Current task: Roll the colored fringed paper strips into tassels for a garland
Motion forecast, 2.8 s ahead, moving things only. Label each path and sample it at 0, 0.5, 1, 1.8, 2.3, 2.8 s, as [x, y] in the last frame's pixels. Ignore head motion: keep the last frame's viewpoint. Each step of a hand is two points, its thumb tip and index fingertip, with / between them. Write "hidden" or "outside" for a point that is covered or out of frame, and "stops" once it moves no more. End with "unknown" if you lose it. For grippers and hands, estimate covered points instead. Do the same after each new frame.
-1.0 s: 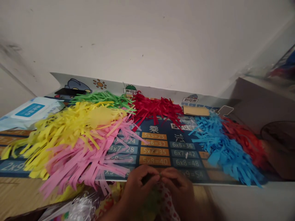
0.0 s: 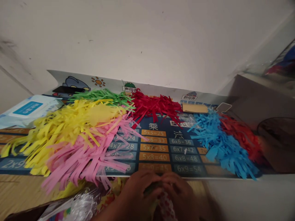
bunch of multicolored paper tassels: [113, 193] [114, 198] [145, 210] [135, 188] [148, 184] hidden
white string: hidden hidden hidden outside [232, 212] [218, 210]
left hand: [159, 188]/[163, 184] [157, 190]/[161, 196] [146, 186]/[146, 188] outside [163, 193]/[161, 198] unknown
right hand: [164, 183]/[162, 186] [167, 190]/[163, 191] [174, 200]/[171, 198] unknown

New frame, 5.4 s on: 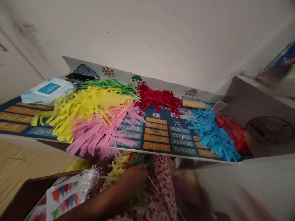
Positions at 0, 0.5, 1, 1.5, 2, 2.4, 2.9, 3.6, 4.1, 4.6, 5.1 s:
bunch of multicolored paper tassels: hidden [142, 183] [152, 183] [172, 180] [169, 192] [151, 189] [151, 193] [144, 183] [151, 184] [152, 181] [160, 184]
white string: hidden hidden hidden [121, 170] [104, 184] [193, 180] [180, 176] [166, 173] [172, 175] [173, 173] [168, 167]

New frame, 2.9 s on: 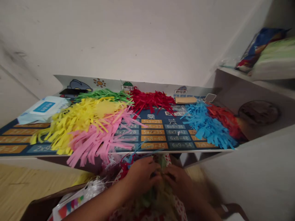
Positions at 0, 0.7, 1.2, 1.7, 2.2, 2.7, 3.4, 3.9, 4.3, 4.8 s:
bunch of multicolored paper tassels: [152, 190] [144, 181] [150, 181] [151, 178] [159, 179] [150, 177] [141, 171] [134, 172] [128, 171] [124, 182]
white string: [176, 169] [164, 168] [169, 169] [169, 167] [165, 162] hidden hidden hidden [129, 168] hidden
left hand: [158, 177]/[159, 170] [127, 169]/[129, 168] [133, 167]/[134, 168] [135, 163]/[143, 162] [140, 162]/[142, 163] [129, 158]/[129, 164] [134, 164]/[136, 167] [133, 172]/[133, 177] [127, 168]/[128, 172] unknown
right hand: [163, 175]/[160, 179] [166, 170]/[162, 166] [179, 165]/[179, 169] [172, 166]/[173, 170] [171, 164]/[171, 162] [169, 161]/[170, 165] [148, 153]/[149, 161] [142, 159]/[145, 166] [139, 172]/[141, 176] [152, 170]/[153, 177]

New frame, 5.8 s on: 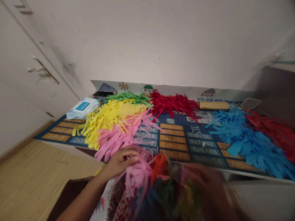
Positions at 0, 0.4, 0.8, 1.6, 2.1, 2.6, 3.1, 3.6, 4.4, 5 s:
bunch of multicolored paper tassels: [159, 184] [161, 190] [152, 191] [157, 192] [154, 194] [156, 193] [145, 190] [150, 192] [138, 197] [139, 191]
white string: hidden hidden [132, 166] [156, 174] [145, 183] [134, 192] [138, 172] [137, 176] [137, 182] [132, 177]
left hand: [140, 159]/[140, 162] [140, 175]/[143, 167] [133, 156]/[133, 156] [153, 167]/[150, 181] [139, 160]/[139, 171] [132, 162]/[134, 167] [125, 165]/[125, 159] [142, 185]/[141, 185] unknown
right hand: [185, 173]/[181, 169] [178, 182]/[176, 181] [156, 186]/[156, 187] [161, 176]/[160, 177] [147, 176]/[147, 177] [143, 171]/[142, 176] [156, 171]/[155, 179] [154, 177]/[156, 185] [133, 188]/[140, 187] [146, 181]/[149, 181]

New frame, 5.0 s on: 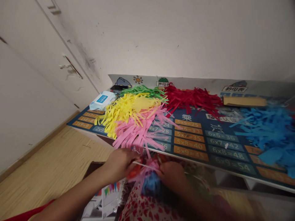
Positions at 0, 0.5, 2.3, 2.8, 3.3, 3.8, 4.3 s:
bunch of multicolored paper tassels: [152, 179] [176, 184] outside [245, 215] [222, 190] [211, 180] [210, 190]
white string: [145, 166] [157, 167] hidden hidden hidden hidden hidden
right hand: [159, 172]/[162, 172] [215, 182]/[215, 187] outside [271, 207]/[269, 218] [235, 181]/[236, 189] [225, 187]/[229, 190] [226, 167]/[233, 170]

